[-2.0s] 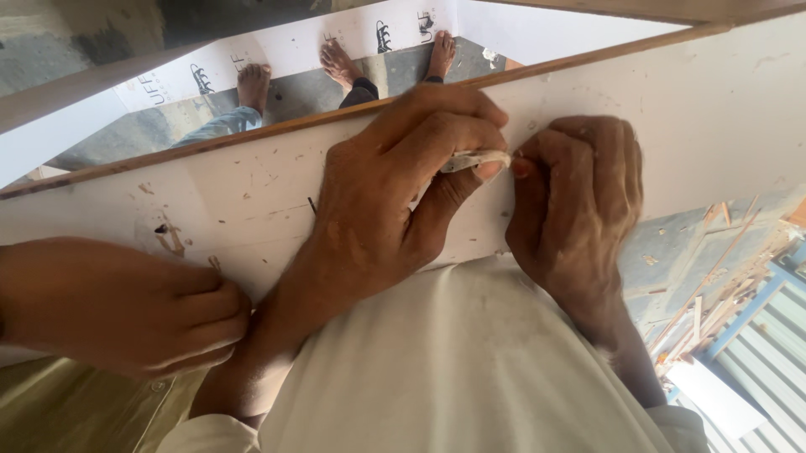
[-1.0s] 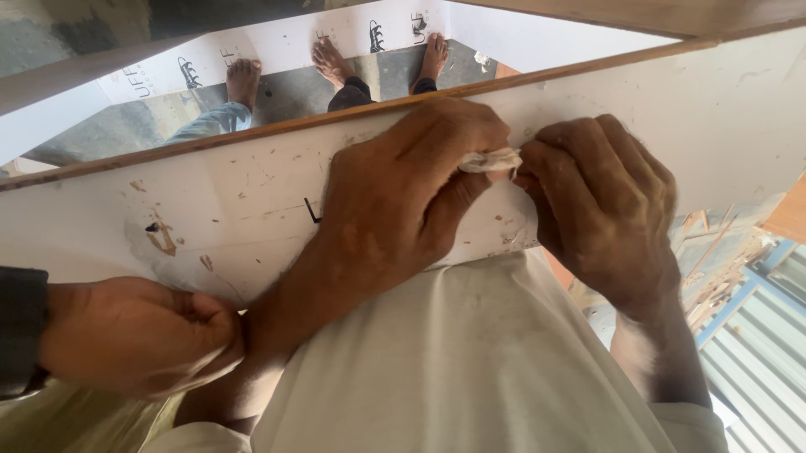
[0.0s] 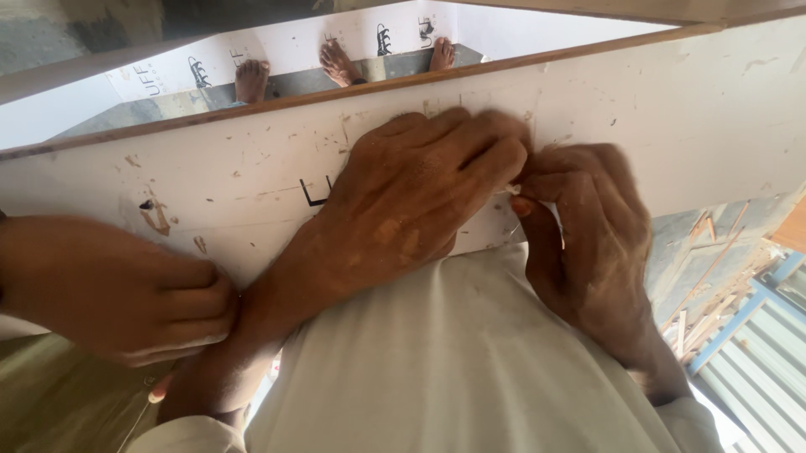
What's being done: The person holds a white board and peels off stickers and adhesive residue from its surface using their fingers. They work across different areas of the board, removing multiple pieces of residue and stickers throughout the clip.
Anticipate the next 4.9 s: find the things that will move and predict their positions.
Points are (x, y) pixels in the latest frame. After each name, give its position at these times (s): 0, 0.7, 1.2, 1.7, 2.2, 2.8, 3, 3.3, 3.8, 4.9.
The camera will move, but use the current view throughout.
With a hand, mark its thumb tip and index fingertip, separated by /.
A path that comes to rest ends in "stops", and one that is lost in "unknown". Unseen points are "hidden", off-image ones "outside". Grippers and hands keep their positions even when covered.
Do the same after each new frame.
crumpled clear sticker film: (509, 189) (501, 209) (496, 222) (452, 206) (477, 219) (504, 232) (447, 251) (469, 299) hidden (495, 244)
left hand: (484, 163)/(498, 158) (503, 207)/(512, 191) (499, 226)/(501, 220) (490, 238)/(497, 223) (510, 218)/(494, 225) (491, 233)/(484, 225) (487, 251)/(475, 236) (503, 276)/(500, 264) (472, 221)/(468, 225) (474, 233)/(470, 239)
right hand: (517, 192)/(529, 188) (594, 160)/(582, 155) (528, 230)/(527, 215) (521, 245)/(536, 238) (572, 142)/(568, 140) (518, 212)/(526, 209) (513, 191)/(520, 189) (529, 175)/(528, 174) (528, 175)/(525, 178) (507, 225)/(493, 218)

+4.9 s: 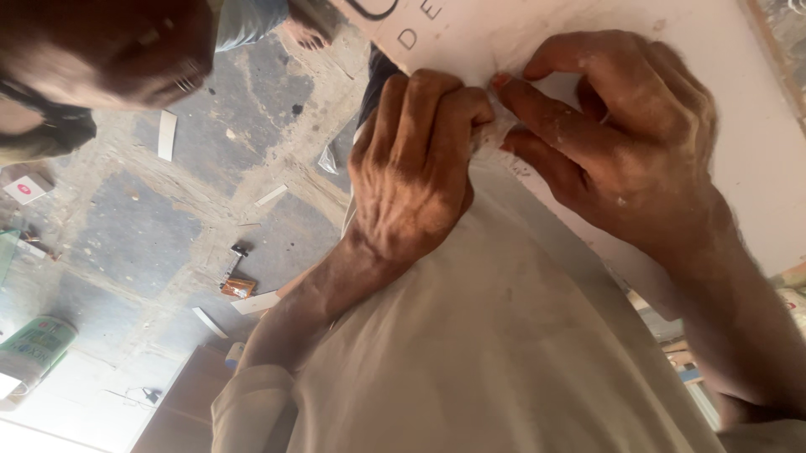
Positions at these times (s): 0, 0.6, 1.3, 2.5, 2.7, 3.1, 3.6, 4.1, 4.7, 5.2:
crumpled clear sticker film: (486, 136) (428, 109) (476, 43) outside outside outside outside outside outside outside
left hand: (476, 111)/(476, 103) (505, 118)/(484, 58) (479, 48)/(466, 28) outside outside outside outside outside outside outside
right hand: (503, 138)/(513, 106) (504, 82)/(518, 83) (545, 68)/(552, 39) outside outside outside outside outside outside outside

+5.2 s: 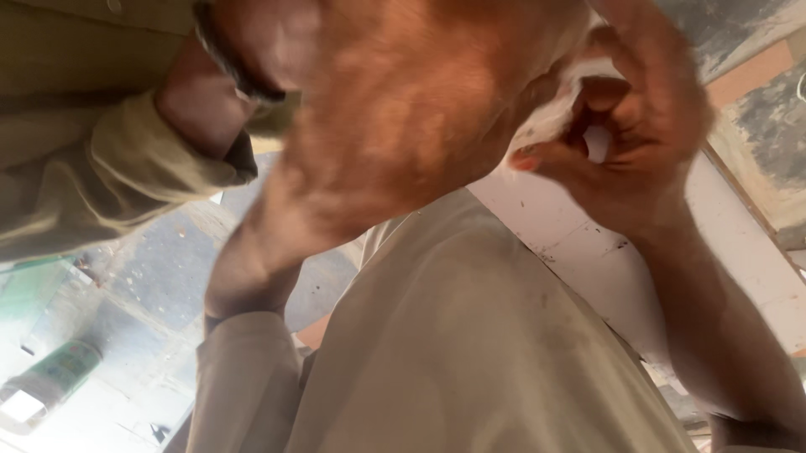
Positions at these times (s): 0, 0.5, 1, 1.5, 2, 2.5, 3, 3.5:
crumpled clear sticker film: (554, 107) (650, 114) (622, 73) (572, 43) (582, 13) outside outside outside
left hand: (534, 91)/(523, 72) (640, 109)/(632, 40) (592, 156)/(625, 50) (625, 134)/(675, 128) (626, 101)/(624, 91) (633, 117)/(650, 98) (626, 85)/(631, 85) (629, 116)/(639, 97)
right hand: (524, 140)/(586, 26) (677, 106)/(671, 98) (752, 115)/(745, 109) (702, 97)/(679, 96) (693, 6)/(652, 15) outside/(672, 13) outside/(694, 10) outside/(690, 14)

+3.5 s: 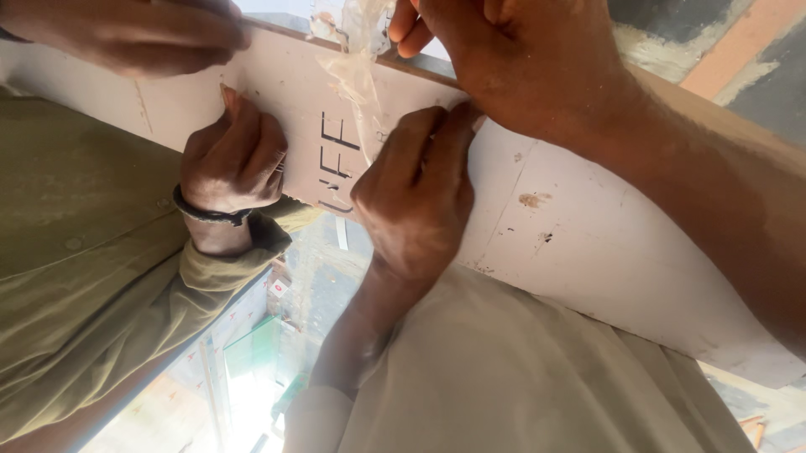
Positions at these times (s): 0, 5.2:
crumpled clear sticker film: (355, 57) (371, 53)
left hand: (469, 125)/(460, 110) (424, 104)/(410, 77)

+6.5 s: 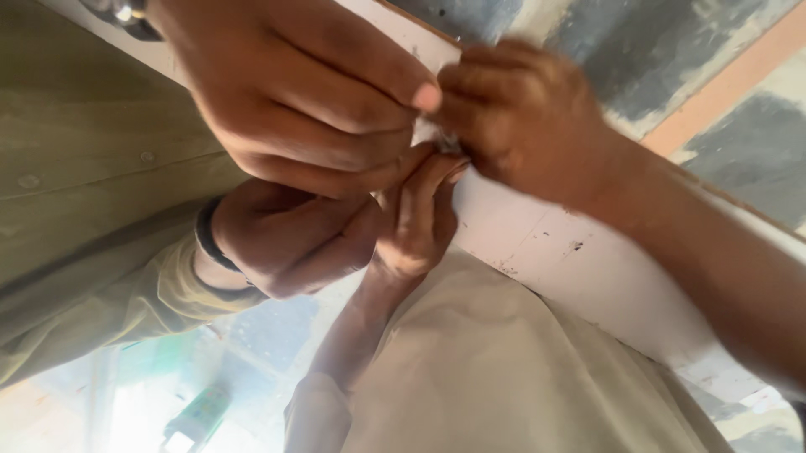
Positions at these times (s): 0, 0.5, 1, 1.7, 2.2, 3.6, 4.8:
crumpled clear sticker film: (443, 141) (386, 271) (339, 188) (313, 188) (308, 165) hidden (312, 203)
left hand: (442, 154)/(447, 148) (383, 181)/(380, 153) (340, 188)/(351, 150) (310, 208)/(277, 186) (381, 158)/(369, 154) (368, 165)/(357, 159) (312, 225)/(276, 199)
right hand: (442, 121)/(441, 107) (415, 221)/(411, 220) (433, 201)/(408, 204) (377, 148)/(369, 151) (380, 143)/(371, 146) (403, 118)/(405, 124) (355, 173)/(367, 179)

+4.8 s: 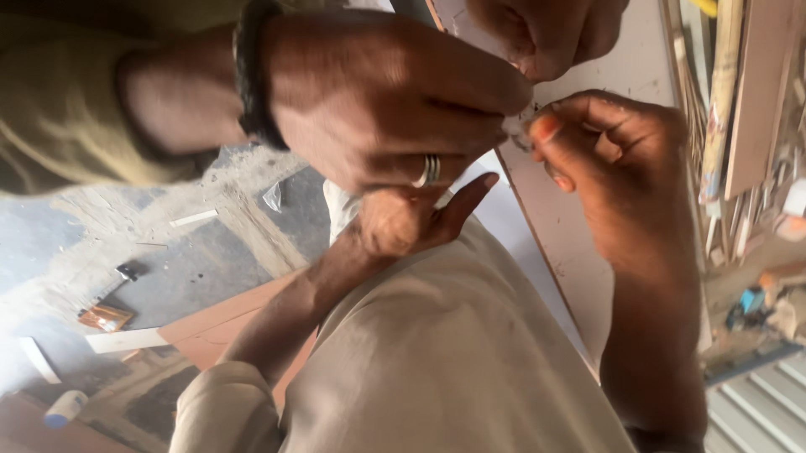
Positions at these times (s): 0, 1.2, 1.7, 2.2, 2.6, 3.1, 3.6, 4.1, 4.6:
crumpled clear sticker film: (516, 131) hidden outside outside outside outside hidden hidden hidden
left hand: (544, 161)/(556, 110) (416, 114)/(423, 94) outside (382, 36)/(393, 23) outside (624, 412)/(652, 399) (531, 411)/(514, 396) (520, 413)/(516, 398) (577, 385)/(570, 378)
right hand: (548, 121)/(538, 133) (651, 81)/(620, 81) (680, 83)/(646, 73) (611, 104)/(630, 53) (613, 247)/(664, 201) (590, 403)/(596, 389) (515, 383)/(502, 385) (473, 411)/(510, 370) (556, 370)/(580, 351)

